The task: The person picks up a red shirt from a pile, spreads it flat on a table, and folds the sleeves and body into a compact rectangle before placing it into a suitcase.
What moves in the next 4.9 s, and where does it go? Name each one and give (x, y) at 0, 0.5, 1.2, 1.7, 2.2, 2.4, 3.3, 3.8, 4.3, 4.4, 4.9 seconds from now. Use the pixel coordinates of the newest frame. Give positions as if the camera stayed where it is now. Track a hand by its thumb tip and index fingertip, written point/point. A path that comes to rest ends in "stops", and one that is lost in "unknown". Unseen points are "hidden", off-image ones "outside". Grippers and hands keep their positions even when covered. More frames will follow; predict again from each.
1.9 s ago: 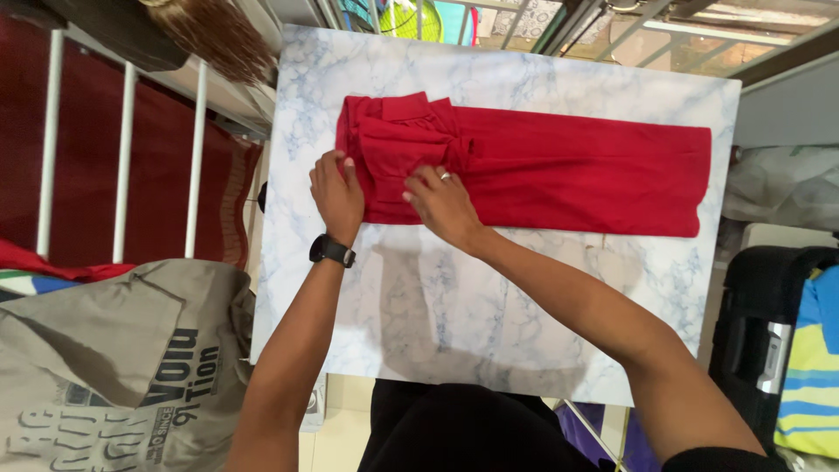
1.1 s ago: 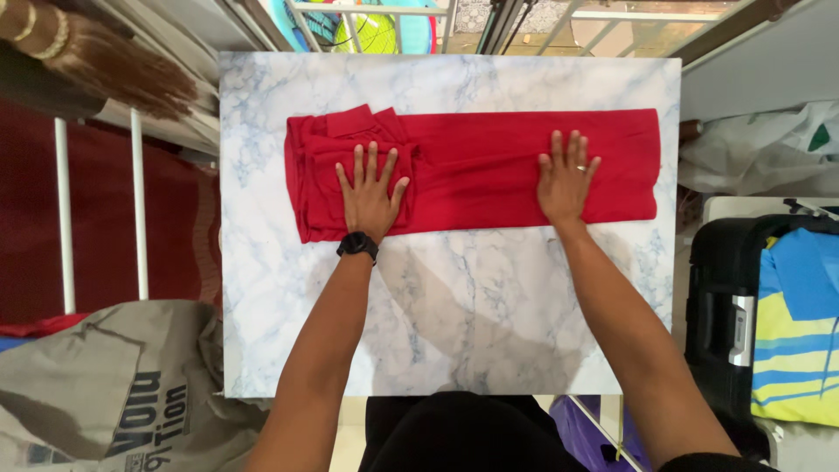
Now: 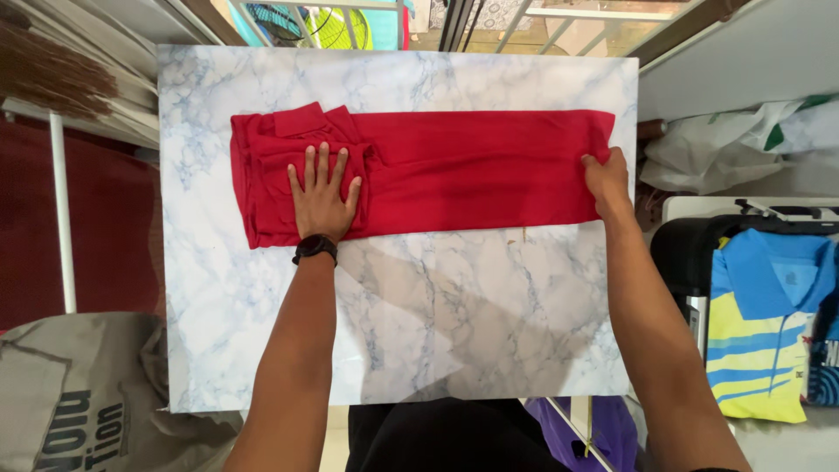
red shirt: (422, 173) (401, 174) (397, 174) (396, 174) (397, 174) (397, 174) (398, 175) (416, 181) (425, 202) (409, 205) (374, 206)
left hand: (358, 180)/(343, 148) (357, 179)/(344, 148) (358, 180)/(344, 149) (358, 180)/(344, 149) (358, 180)/(344, 150) (358, 180)/(344, 150) (358, 180)/(345, 149) (375, 189)/(361, 159) (424, 201)/(412, 175) (431, 193)/(431, 176) (360, 184)/(366, 170)
right hand: (587, 155)/(597, 155) (539, 170)/(557, 151) (513, 171)/(528, 152) (493, 176)/(507, 159) (492, 147)/(516, 116) (483, 151)/(501, 124) (536, 171)/(560, 162) (552, 179)/(562, 186) (527, 188)/(536, 175) (475, 207)/(482, 190) (361, 269)/(346, 231)

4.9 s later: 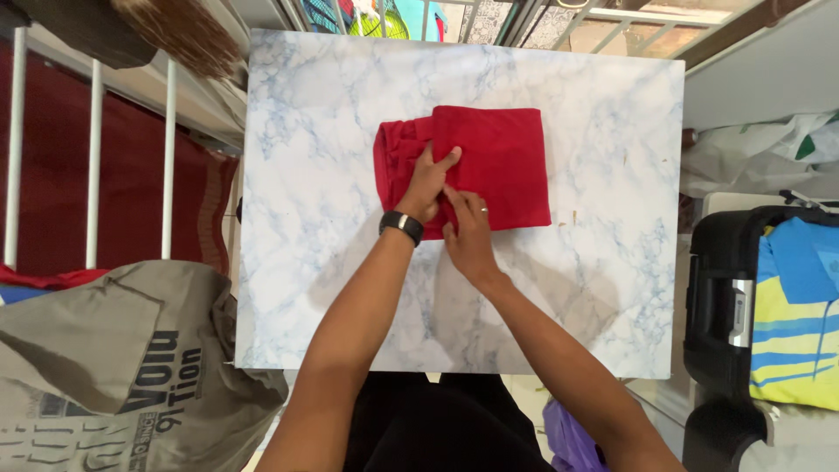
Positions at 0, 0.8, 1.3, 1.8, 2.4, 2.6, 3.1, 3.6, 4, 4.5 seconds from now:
left hand: (457, 146)/(458, 137) (396, 142)/(385, 134) (437, 145)/(422, 118) (437, 141)/(415, 114) (435, 146)/(416, 125) (453, 159)/(432, 134) (429, 194)/(409, 169) (395, 185)/(372, 166) (441, 144)/(424, 114) (438, 144)/(421, 114)
right hand: (453, 225)/(446, 186) (385, 232)/(381, 209) (452, 148)/(456, 125) (473, 128)/(486, 103) (483, 123)/(492, 102) stops

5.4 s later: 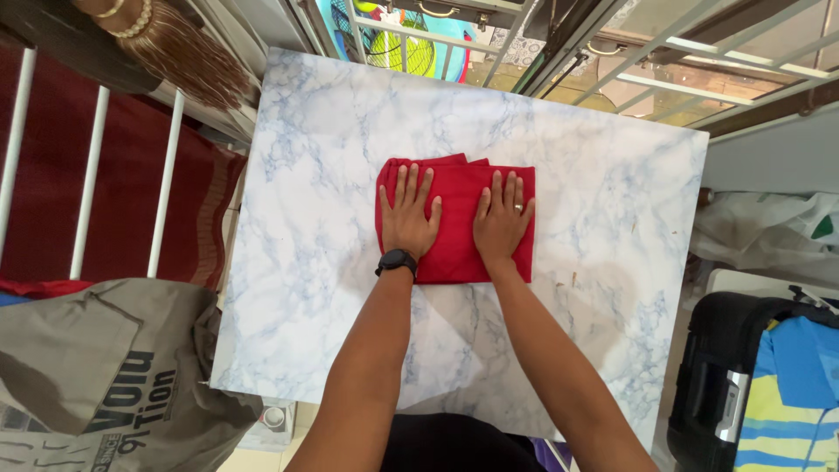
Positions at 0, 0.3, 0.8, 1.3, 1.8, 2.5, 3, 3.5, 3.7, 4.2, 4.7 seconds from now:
red shirt: (456, 222) (456, 222) (456, 222) (454, 221) (457, 232) (465, 289) (467, 279) (491, 189) (478, 221) (475, 215) (465, 250)
left hand: (437, 199)/(427, 168) (437, 199)/(428, 168) (439, 201)/(427, 169) (410, 188)/(386, 167) (417, 196)/(387, 177) (430, 264)/(418, 239) (429, 253)/(427, 234) (404, 225)/(422, 216) (388, 245)/(397, 239) (401, 231)/(394, 236) (417, 242)/(406, 236)
right hand: (481, 191)/(494, 171) (448, 221)/(458, 197) (494, 217)/(513, 194) (498, 203)/(532, 173) (502, 219)/(539, 197) (508, 275)/(527, 264) (520, 273)/(521, 257) (572, 259)/(559, 251) (556, 281)/(542, 271) (505, 281)/(520, 267) (442, 302)/(439, 299)

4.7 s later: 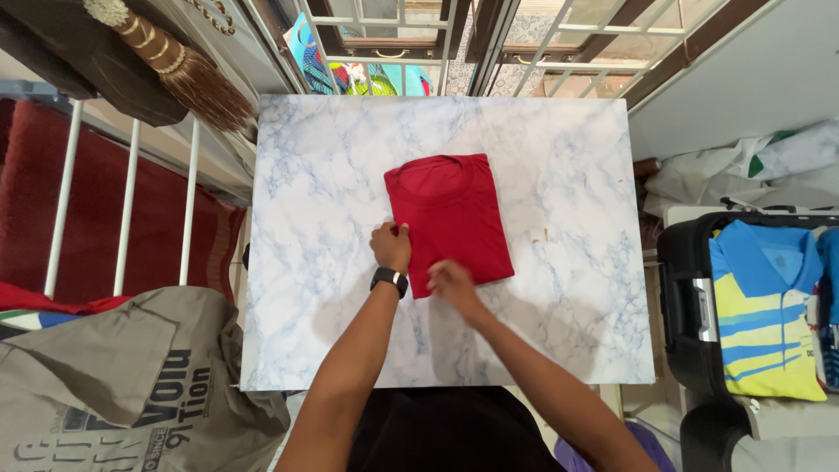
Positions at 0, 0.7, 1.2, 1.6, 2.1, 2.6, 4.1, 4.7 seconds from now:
left hand: (406, 226)/(396, 224) (393, 223)/(390, 224) (401, 223)/(402, 229) (399, 222)/(387, 208) (432, 226)/(419, 200) (416, 216)/(401, 195) (420, 218)/(405, 196) (396, 240)/(391, 233)
right hand: (438, 273)/(435, 271) (495, 230)/(503, 217) (492, 232)/(497, 229) (484, 235)/(494, 213) (449, 231)/(464, 205) stops

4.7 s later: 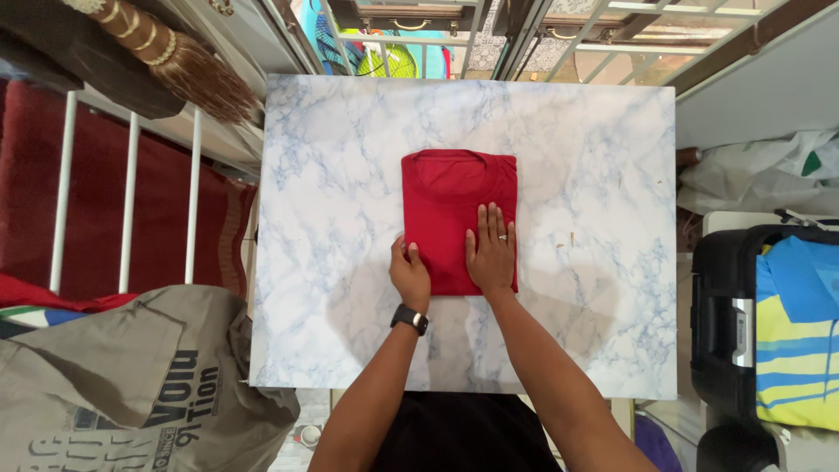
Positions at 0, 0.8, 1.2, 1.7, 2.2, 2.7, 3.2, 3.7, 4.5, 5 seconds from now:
left hand: (411, 241)/(405, 233) (437, 220)/(424, 197) (450, 220)/(436, 191) (448, 217)/(437, 188) (446, 216)/(436, 188) (443, 216)/(434, 189) (442, 219)/(434, 191) (442, 221)/(433, 194) (425, 214)/(409, 206) (432, 217)/(408, 214)
right hand: (469, 233)/(483, 206) (468, 233)/(482, 206) (467, 232)/(482, 205) (475, 208)/(487, 180) (480, 184)/(491, 157) (484, 190)/(496, 166) (487, 202)/(500, 179) (488, 230)/(500, 210) (496, 240)/(510, 235) (489, 236)/(494, 239)

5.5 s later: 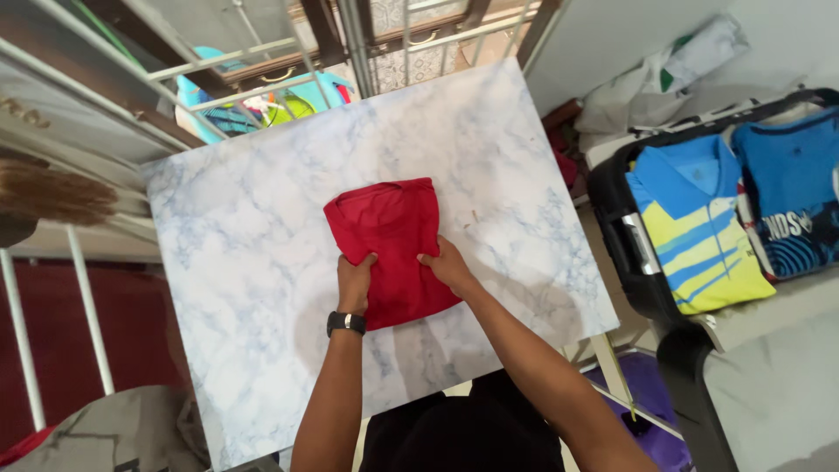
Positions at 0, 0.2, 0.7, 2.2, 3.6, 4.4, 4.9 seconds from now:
red shirt: (393, 253) (415, 238) (490, 195) (660, 201) (684, 208) stops
left hand: (375, 252)/(364, 248) (404, 243)/(382, 235) (480, 203)/(460, 187) (620, 215)/(600, 197) (656, 212)/(646, 166) (668, 323)/(669, 300) (626, 282)/(628, 275)
right hand: (418, 254)/(420, 240) (439, 248)/(442, 228) (509, 219)/(509, 190) (686, 195)/(680, 180) (646, 145)/(651, 128) (659, 148)/(663, 133) (671, 156)/(674, 141)

